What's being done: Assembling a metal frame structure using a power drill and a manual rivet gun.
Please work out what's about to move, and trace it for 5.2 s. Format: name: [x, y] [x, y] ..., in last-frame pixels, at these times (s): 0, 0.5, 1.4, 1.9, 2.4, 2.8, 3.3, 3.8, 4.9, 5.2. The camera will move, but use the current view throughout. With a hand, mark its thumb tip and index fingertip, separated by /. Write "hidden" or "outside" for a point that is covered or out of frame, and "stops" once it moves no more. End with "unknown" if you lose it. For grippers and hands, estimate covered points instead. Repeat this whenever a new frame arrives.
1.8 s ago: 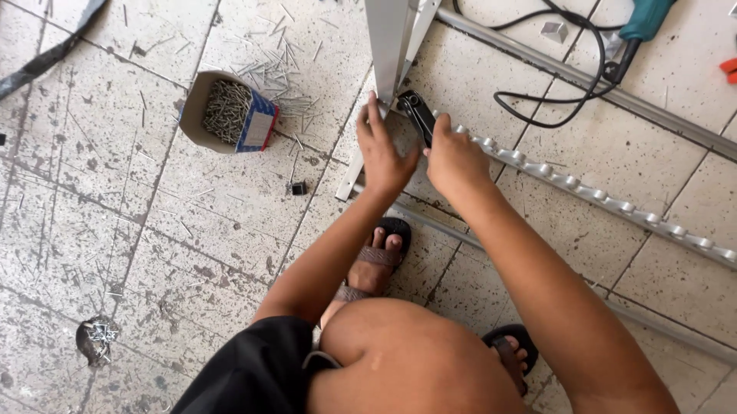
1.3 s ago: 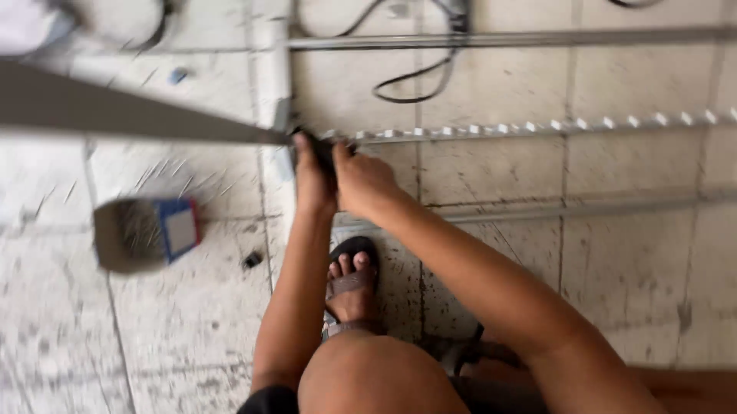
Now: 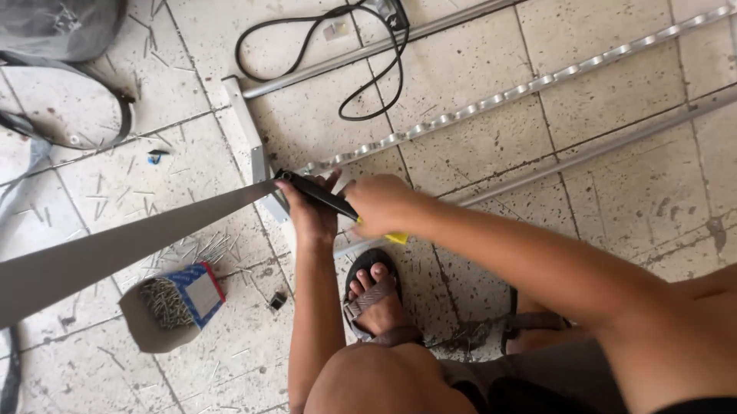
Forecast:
black rivet gun with yellow grips: [326, 198] [325, 206] [343, 208] [335, 274] [349, 289] [345, 289] [347, 289] [351, 280] [358, 271] [359, 265]
silver blind rivet: hidden hidden hidden hidden hidden hidden [269, 270] [270, 289] [282, 274] [283, 272]
left hand: [271, 184]/[313, 183] [271, 187]/[312, 188] [284, 187]/[331, 185] [276, 266]/[267, 242] [167, 303]/[172, 294] [163, 305]/[160, 302] [276, 278]/[270, 258] [270, 287]/[270, 285] [284, 271]/[284, 261] [280, 272]/[273, 254]
right hand: [356, 235]/[358, 196] [356, 249]/[366, 232] [376, 254]/[385, 239] [323, 292]/[337, 284] [340, 305]/[345, 295] [341, 310]/[347, 297] [343, 308]/[351, 296] [345, 299]/[353, 284] [351, 288]/[357, 270] [350, 282]/[355, 266]

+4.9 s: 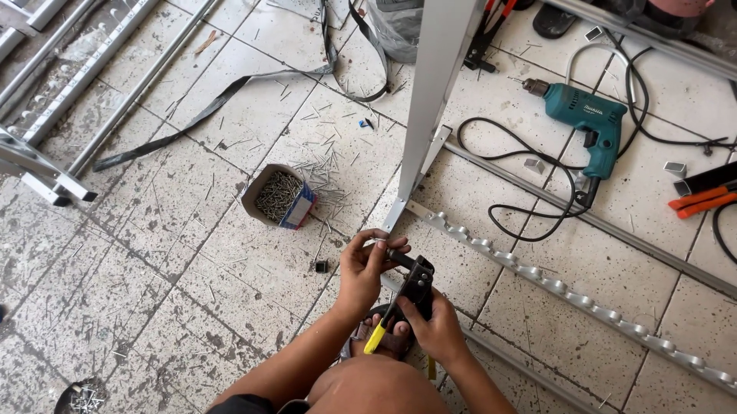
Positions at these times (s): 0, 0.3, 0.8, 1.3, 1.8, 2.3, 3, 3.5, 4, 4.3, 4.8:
black rivet gun with yellow grips: [410, 299] [413, 296] [417, 295] [504, 251] [486, 161] [483, 152] [479, 150] [479, 146] [472, 156] [471, 151] [473, 158]
left hand: [383, 242]/[388, 237] [379, 240]/[384, 228] [403, 261]/[403, 245] [527, 210]/[475, 185] [475, 121]/[484, 136] [466, 123]/[473, 137] [453, 129]/[459, 147] [463, 149]/[470, 157] [429, 125]/[461, 136] [431, 120]/[459, 134] [439, 126]/[461, 142]
right hand: [399, 301]/[405, 300] [401, 298]/[405, 297] [407, 311]/[429, 281] [490, 282]/[509, 249] [488, 196]/[495, 206] [504, 188]/[515, 188] [517, 179]/[523, 169] [497, 150]/[522, 167] [498, 199]/[506, 196] [498, 204]/[504, 204] [486, 188]/[501, 196]

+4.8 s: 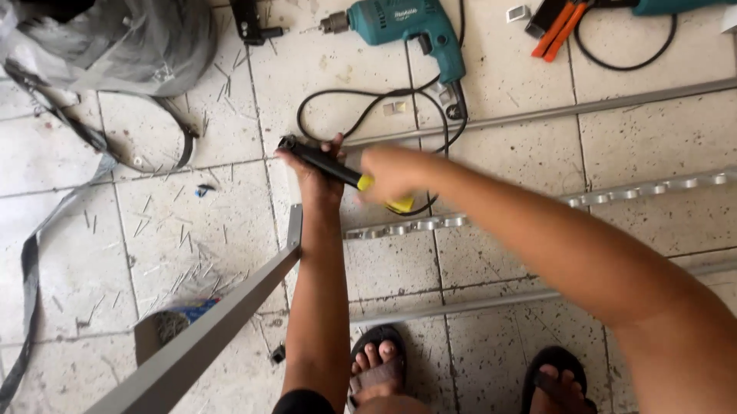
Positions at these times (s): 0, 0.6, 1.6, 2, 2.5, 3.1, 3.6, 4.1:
black rivet gun with yellow grips: [332, 167] [323, 170] [326, 174] [321, 175] [329, 165] [499, 231] outside outside
left hand: [277, 149]/[313, 143] [265, 161]/[305, 153] [268, 161]/[306, 152] [272, 162]/[310, 156] [273, 151]/[314, 139] [523, 272]/[465, 217] outside outside
right hand: [362, 209]/[383, 198] [370, 218]/[376, 200] [356, 228]/[375, 212] [364, 223]/[375, 204] [370, 206]/[379, 193] [560, 364]/[578, 354] outside [179, 365]/[177, 363]

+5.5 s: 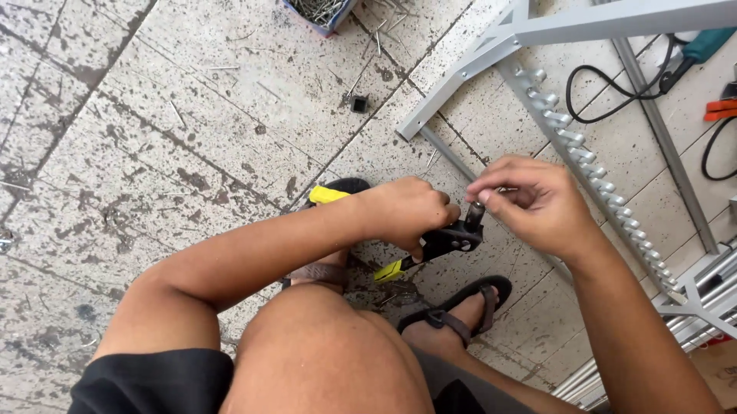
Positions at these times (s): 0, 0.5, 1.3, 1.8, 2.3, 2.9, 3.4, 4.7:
black rivet gun with yellow grips: [435, 244] [441, 206] [464, 161] [461, 156] [453, 172] [437, 190] [430, 184] [437, 190]
silver blind rivet: [488, 192] [425, 133] hidden hidden hidden hidden hidden hidden
left hand: [413, 259]/[434, 223] [475, 182]/[457, 195] [428, 155]/[406, 128] [429, 161]/[413, 120] [434, 153]/[412, 121] [435, 138]/[448, 173] [418, 141]/[439, 178] [417, 130]/[434, 172]
right hand: [482, 195]/[472, 187] [389, 242]/[396, 236] [467, 195]/[474, 214] [481, 179]/[503, 172] [461, 195]/[462, 219] [432, 251]/[438, 250] [408, 239]/[423, 241] [418, 262]/[427, 252]

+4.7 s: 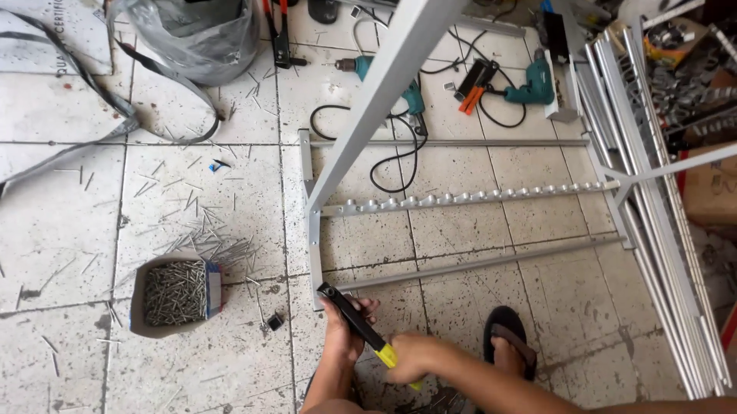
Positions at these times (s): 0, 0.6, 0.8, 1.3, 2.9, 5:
black rivet gun with yellow grips: [358, 322] [361, 310] [361, 293] [531, 294] [513, 316] [513, 316]
teal Makita corded drill: [391, 76] [391, 76] [391, 76] hidden hidden [439, 148]
left hand: [319, 298]/[356, 307] [334, 285]/[362, 293] [348, 276]/[348, 283] [412, 346]/[394, 314] [337, 223]/[302, 231] [322, 216]/[305, 209]
right hand: [391, 381]/[397, 364] [379, 349]/[383, 351] [386, 349]/[393, 348] [560, 361]/[561, 346] unknown

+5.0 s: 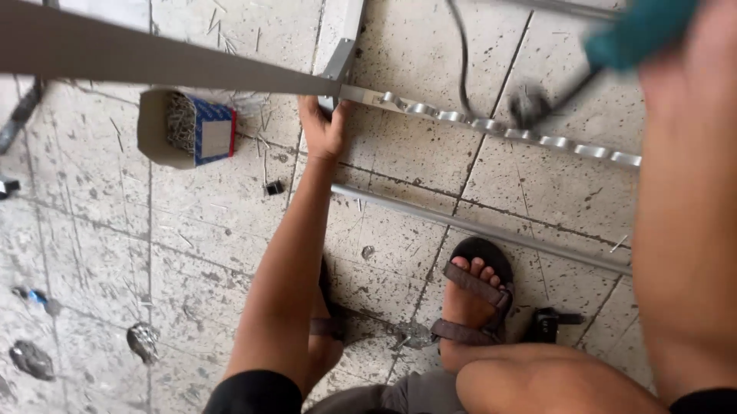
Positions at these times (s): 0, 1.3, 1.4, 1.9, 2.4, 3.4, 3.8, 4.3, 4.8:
teal Makita corded drill: [651, 23] [443, 162] [443, 159] [441, 161] [439, 128] [444, 156] [447, 151] [435, 146] [432, 147]
left hand: [346, 97]/[337, 75] [362, 83]/[344, 74] [361, 83]/[346, 74] [360, 86]/[346, 80] [356, 91]/[348, 87] [360, 85]/[351, 85] [360, 85]/[352, 86] [356, 94]/[346, 88] [352, 98]/[344, 92]
right hand: outside [440, 207]/[460, 162] [440, 207]/[460, 162] [439, 209]/[466, 149] [450, 171]/[470, 104] [438, 202]/[480, 139] [441, 193]/[464, 156] [432, 189]/[459, 148] [431, 190]/[451, 148]

